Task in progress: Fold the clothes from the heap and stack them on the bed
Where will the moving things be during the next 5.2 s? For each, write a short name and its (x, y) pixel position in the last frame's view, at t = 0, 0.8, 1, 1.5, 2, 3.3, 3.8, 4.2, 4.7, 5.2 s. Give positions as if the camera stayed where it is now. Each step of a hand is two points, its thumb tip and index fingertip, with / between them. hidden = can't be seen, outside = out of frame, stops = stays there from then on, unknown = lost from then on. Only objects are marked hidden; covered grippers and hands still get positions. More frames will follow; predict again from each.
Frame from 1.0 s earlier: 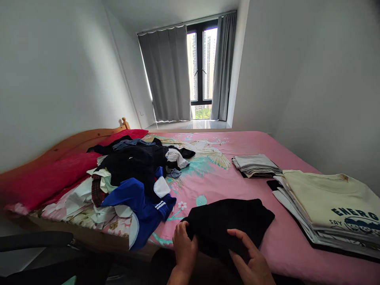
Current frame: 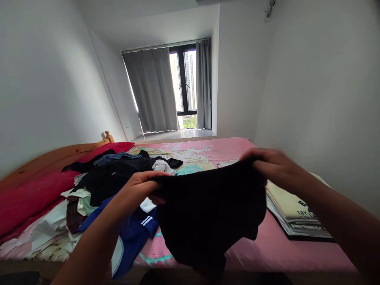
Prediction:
black shorts with white CHINA print: (209, 212) (207, 226) (207, 228) (205, 225) (204, 225) (207, 227) (215, 234) (209, 251) (207, 248) (205, 245)
left hand: (161, 182)/(169, 174) (178, 278)/(184, 256) (179, 284)/(184, 263) (174, 282)/(182, 260) (181, 276)/(189, 254) (178, 278)/(189, 260) (160, 219)/(167, 218) unknown
right hand: (256, 163)/(243, 161) (254, 261)/(246, 245) (254, 270)/(247, 250) (254, 263)/(239, 252) (247, 248)/(234, 241) (255, 268)/(241, 256) (260, 209)/(255, 209) (223, 230)/(217, 230) (214, 255)/(205, 241) (217, 261)/(207, 241)

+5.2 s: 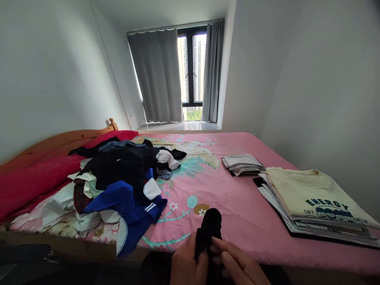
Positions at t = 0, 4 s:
black shorts with white CHINA print: (210, 236) (211, 211)
left hand: (205, 248)/(209, 242) (158, 197)/(158, 195)
right hand: (224, 253)/(213, 232) (263, 193)/(259, 175)

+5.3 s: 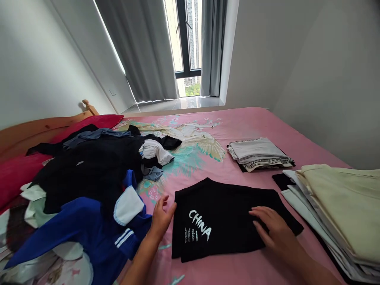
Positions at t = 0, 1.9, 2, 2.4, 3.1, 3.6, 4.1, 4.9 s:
black shorts with white CHINA print: (229, 219) (236, 222) (234, 221) (232, 219) (230, 219) (230, 219) outside (221, 237)
left hand: (173, 205)/(169, 197) (182, 265)/(191, 248) (183, 261)/(191, 247) (174, 259)/(183, 245) (175, 256)/(183, 245) (165, 250)/(173, 238) (132, 267)/(140, 264) (148, 281)/(160, 267)
right hand: (257, 222)/(250, 213) (298, 233)/(301, 237) (299, 238)/(298, 239) (299, 240)/(294, 241) (298, 232)/(292, 225) (306, 231)/(300, 231) outside/(372, 236) (304, 275)/(293, 266)

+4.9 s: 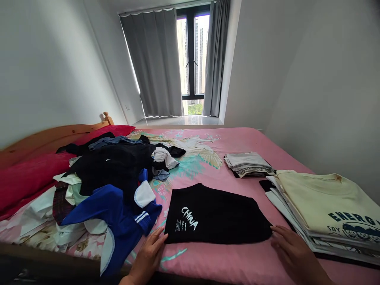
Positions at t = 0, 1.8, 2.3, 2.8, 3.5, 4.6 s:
black shorts with white CHINA print: (217, 215) (262, 209) (245, 215) (226, 220) (225, 219) (231, 214)
left hand: (162, 243)/(171, 234) (215, 222)/(211, 208) unknown

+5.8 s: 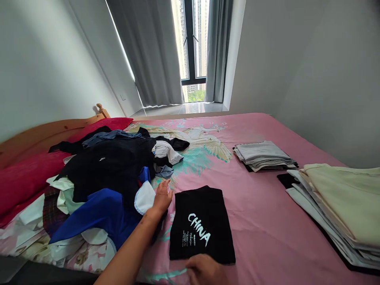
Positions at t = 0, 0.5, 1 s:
black shorts with white CHINA print: (202, 224) (202, 226) (203, 241)
right hand: (194, 271)/(188, 266) (227, 239)/(224, 231) (229, 276)/outside

